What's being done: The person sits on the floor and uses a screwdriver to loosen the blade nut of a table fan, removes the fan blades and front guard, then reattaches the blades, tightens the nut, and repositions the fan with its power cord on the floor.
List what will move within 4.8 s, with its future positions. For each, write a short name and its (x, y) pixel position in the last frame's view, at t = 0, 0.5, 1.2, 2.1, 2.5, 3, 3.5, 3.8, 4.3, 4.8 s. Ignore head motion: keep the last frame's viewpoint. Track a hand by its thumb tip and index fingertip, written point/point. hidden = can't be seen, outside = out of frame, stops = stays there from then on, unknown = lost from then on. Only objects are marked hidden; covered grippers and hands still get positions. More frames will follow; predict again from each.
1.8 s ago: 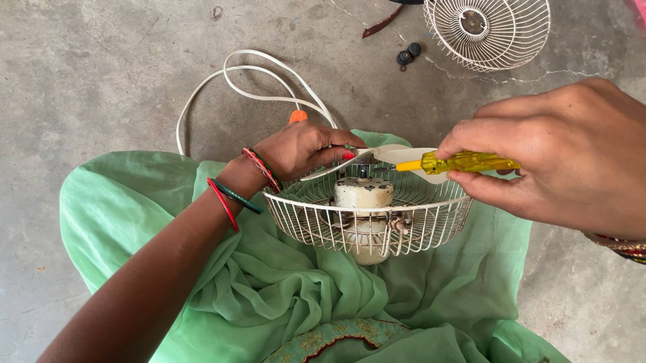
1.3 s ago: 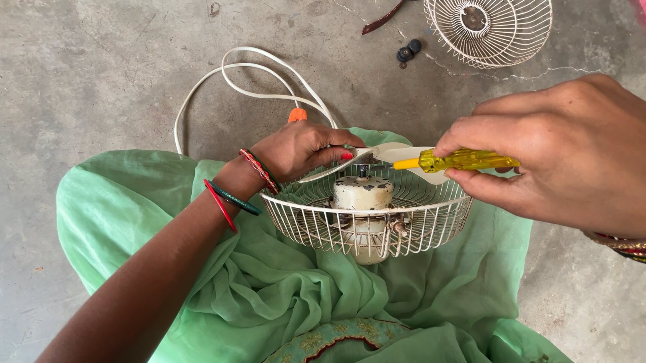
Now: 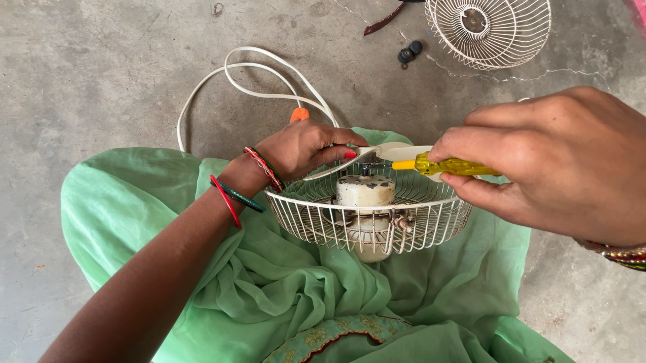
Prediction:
yellow screwdriver: (437, 164) (438, 165) (435, 165) (426, 166) (427, 163) (427, 164) (423, 170) (410, 170) stops
right hand: (443, 186)/(439, 157) (445, 187)/(438, 157) (441, 187)/(439, 158) (437, 185)/(443, 157) (438, 187)/(461, 146) (439, 185)/(482, 157) (462, 192)/(437, 162) (455, 187)/(437, 161) (475, 187)/(413, 154) (447, 199)/(426, 158)

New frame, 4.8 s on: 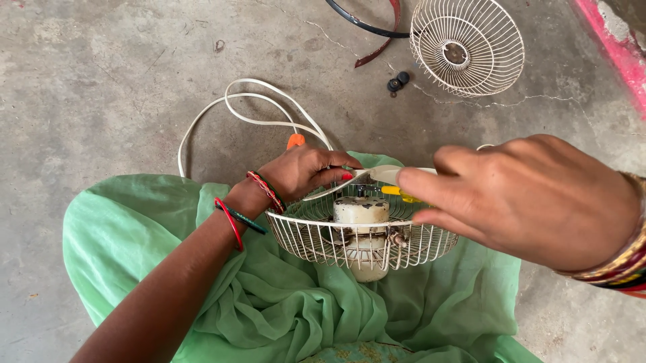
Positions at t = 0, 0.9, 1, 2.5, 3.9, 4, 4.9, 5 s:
yellow screwdriver: (403, 193) (396, 193) (395, 191) (410, 188) (415, 179) (417, 181) (389, 189) (404, 195)
right hand: (439, 218)/(418, 180) (433, 223)/(418, 191) (442, 221)/(417, 199) (482, 189)/(444, 163) (449, 200)/(406, 182) (456, 206)/(406, 186) (450, 221)/(417, 187) (430, 231)/(432, 182)

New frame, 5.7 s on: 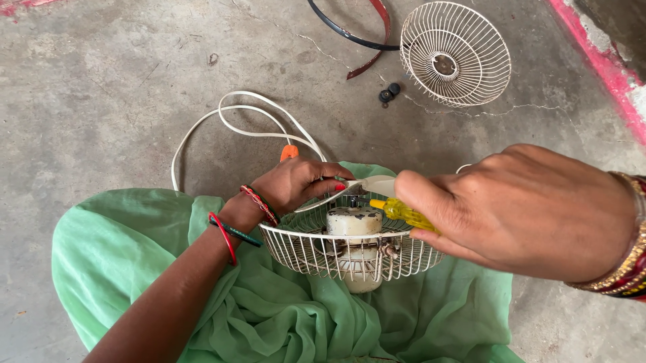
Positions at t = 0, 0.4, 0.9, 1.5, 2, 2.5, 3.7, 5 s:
right hand: (426, 240)/(424, 195) (421, 240)/(440, 181) (423, 253)/(429, 204) (425, 241)/(416, 189) (423, 229)/(446, 181) (426, 240)/(435, 201) (435, 233)/(435, 192) (419, 232)/(442, 200)

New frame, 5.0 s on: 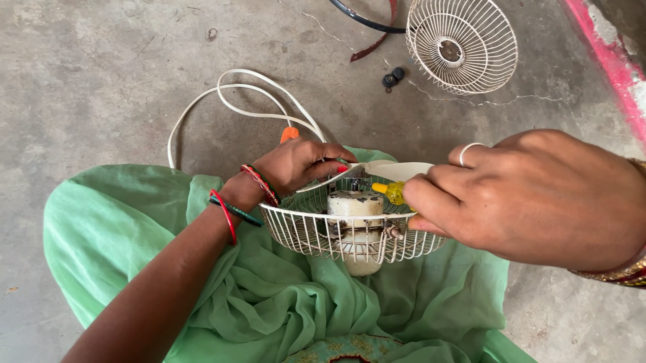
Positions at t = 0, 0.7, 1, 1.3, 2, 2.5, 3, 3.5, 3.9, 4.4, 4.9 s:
yellow screwdriver: (399, 193) (393, 195) (404, 192) (409, 185) (400, 194) (413, 185) (394, 189) (403, 185) (405, 188) stops
right hand: (426, 224)/(452, 192) (444, 224)/(424, 198) (442, 231)/(450, 187) (427, 205)/(478, 175) (429, 232)/(456, 190) (425, 197)/(451, 162) (449, 218)/(413, 192) (441, 223)/(435, 173) (443, 222)/(449, 185) (433, 212)/(443, 170) (443, 222)/(456, 184)

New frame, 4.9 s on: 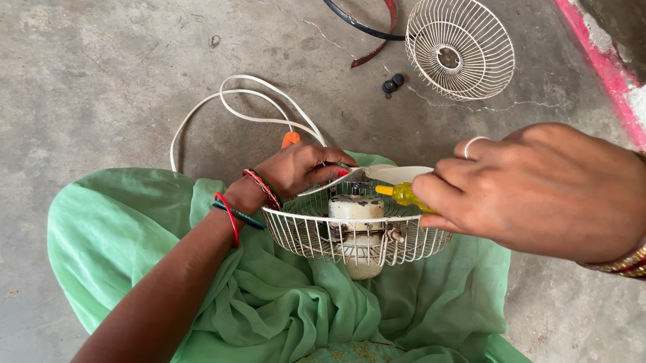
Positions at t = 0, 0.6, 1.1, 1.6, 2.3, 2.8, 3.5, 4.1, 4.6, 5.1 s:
yellow screwdriver: (407, 195) (402, 194) (404, 196) (413, 186) (400, 191) (399, 194) (421, 198) (404, 195) (422, 207) (415, 202)
left hand: (343, 173)/(353, 165) (344, 174)/(354, 165) (344, 175)/(355, 166) (345, 173)/(355, 165) (348, 174)/(359, 166) (350, 176)/(362, 167) (353, 178)/(362, 168) (355, 177)/(366, 167) (358, 178)/(370, 168) (361, 180)/(373, 169)
right hand: (442, 226)/(454, 189) (436, 216)/(415, 175) (420, 220)/(436, 195) (441, 203)/(430, 162) (459, 208)/(437, 186) (452, 199)/(441, 194) (430, 214)/(442, 185) (418, 205)/(439, 192) (435, 235)/(433, 193) (443, 213)/(453, 194)

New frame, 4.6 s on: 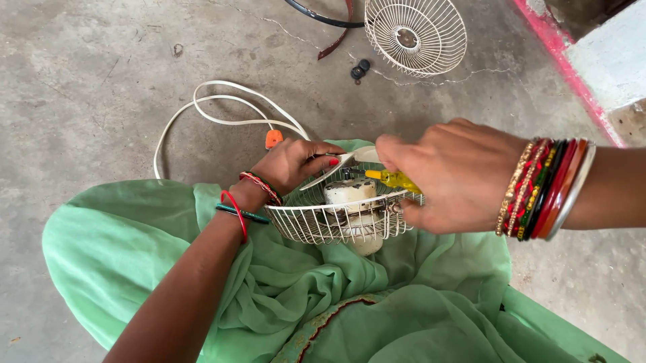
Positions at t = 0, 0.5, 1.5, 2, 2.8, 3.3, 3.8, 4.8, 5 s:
yellow screwdriver: (396, 179) (389, 176) (379, 176) (396, 158) (373, 178) (396, 176) (376, 177) (405, 170) (404, 174)
right hand: (410, 204)/(404, 164) (415, 182)/(422, 164) (419, 184)/(407, 169) (398, 156)/(415, 153) (425, 192)/(397, 162) (412, 186)/(408, 157) (411, 188)/(398, 179) (402, 169)/(416, 162) (412, 185)/(402, 159)

